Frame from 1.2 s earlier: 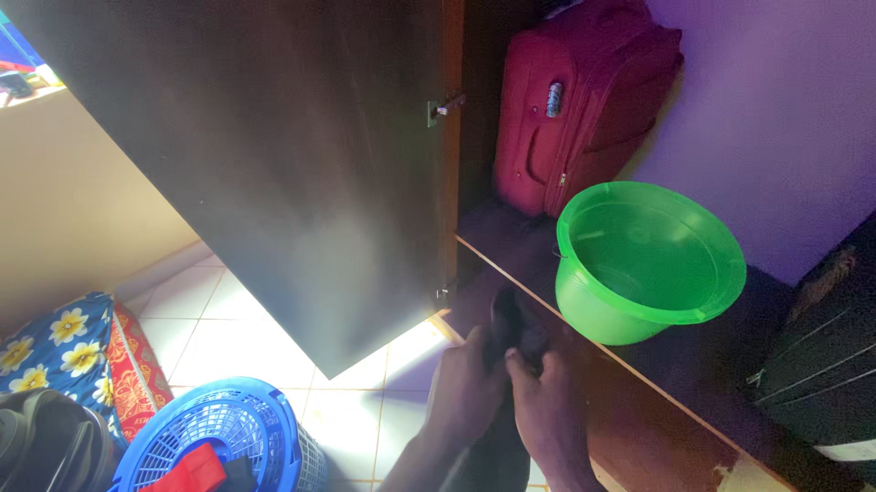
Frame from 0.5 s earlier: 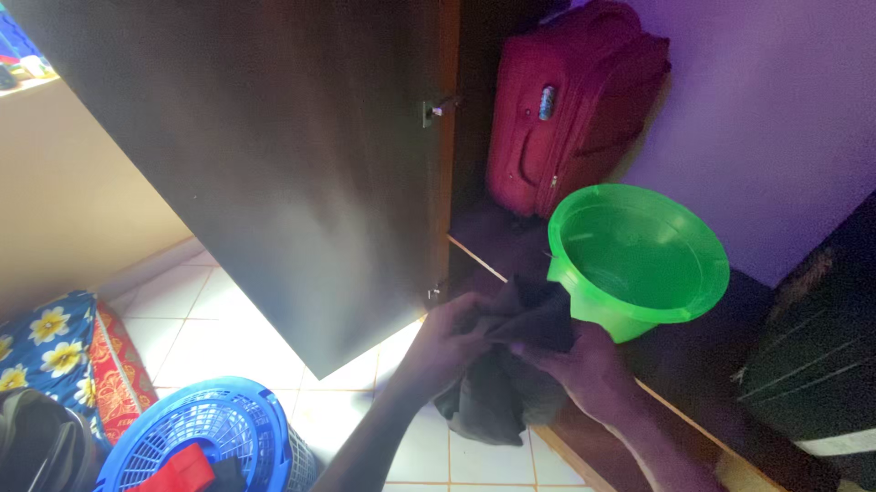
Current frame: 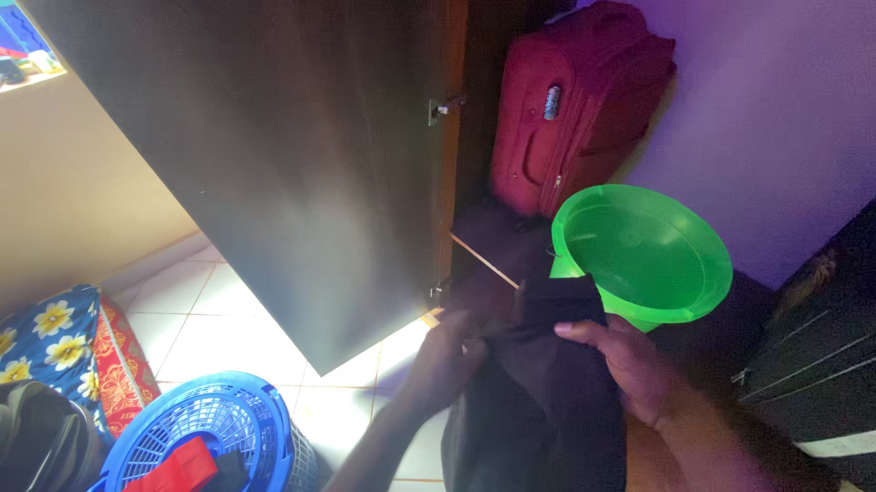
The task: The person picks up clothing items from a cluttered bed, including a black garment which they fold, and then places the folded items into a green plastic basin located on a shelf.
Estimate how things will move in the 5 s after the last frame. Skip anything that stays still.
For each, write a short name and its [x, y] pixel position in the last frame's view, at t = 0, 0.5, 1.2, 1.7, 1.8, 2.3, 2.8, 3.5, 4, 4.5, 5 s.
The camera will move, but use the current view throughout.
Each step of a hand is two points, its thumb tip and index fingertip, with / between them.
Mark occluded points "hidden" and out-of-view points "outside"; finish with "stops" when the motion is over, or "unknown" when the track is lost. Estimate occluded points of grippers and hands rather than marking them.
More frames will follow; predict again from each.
black garment: [537, 390] [540, 396] [546, 365] [505, 369] [492, 365] [435, 340] [334, 386] [399, 397] [379, 369] [371, 360] [386, 371]
left hand: [480, 340]/[478, 330] [482, 405]/[466, 353] [464, 320]/[476, 323] [467, 316]/[455, 334] [451, 316]/[464, 341] [390, 318]/[410, 319] [343, 312]/[350, 253] [348, 376]/[369, 345] [353, 336]/[363, 307] [321, 301]/[339, 291] [347, 357]/[342, 286]
right hand: [568, 327]/[551, 320] [604, 333]/[565, 336] [635, 290]/[599, 290] [572, 298]/[558, 285] [562, 291]/[537, 273] [550, 277]/[523, 271] [400, 355]/[440, 277] [443, 362]/[438, 359] [463, 357]/[452, 381] [405, 360]/[404, 363] [439, 340]/[460, 312]

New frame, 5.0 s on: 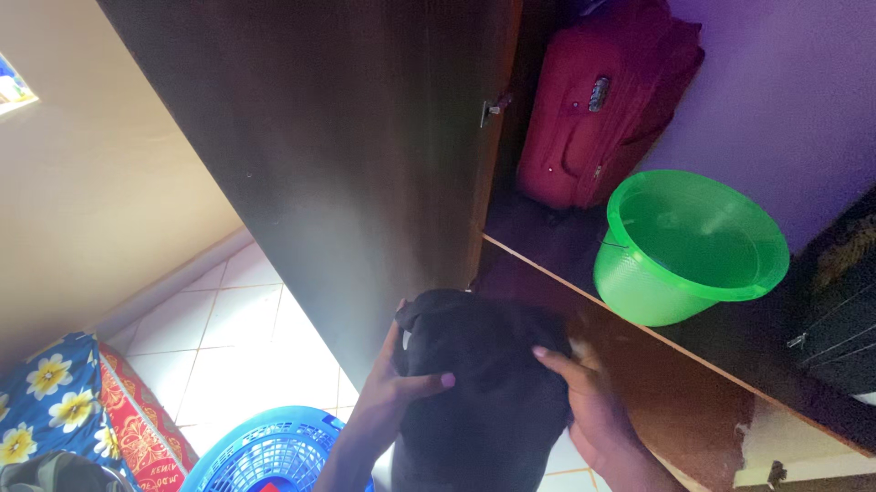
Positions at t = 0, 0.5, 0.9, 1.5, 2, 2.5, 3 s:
black garment: [482, 390] [464, 411] [474, 417] [492, 400] [512, 383] [529, 395] [488, 413]
left hand: [446, 381]/[412, 305] [452, 336]/[435, 276] [468, 405]/[441, 315] [442, 328]/[435, 329] [483, 389]/[430, 286] [467, 389]/[486, 322] [465, 379]/[459, 328]
right hand: [538, 352]/[540, 318] [489, 416]/[494, 330] [508, 391]/[485, 349] [546, 389]/[526, 393] [564, 367]/[554, 339] [581, 358]/[555, 363] [503, 440]/[526, 331]

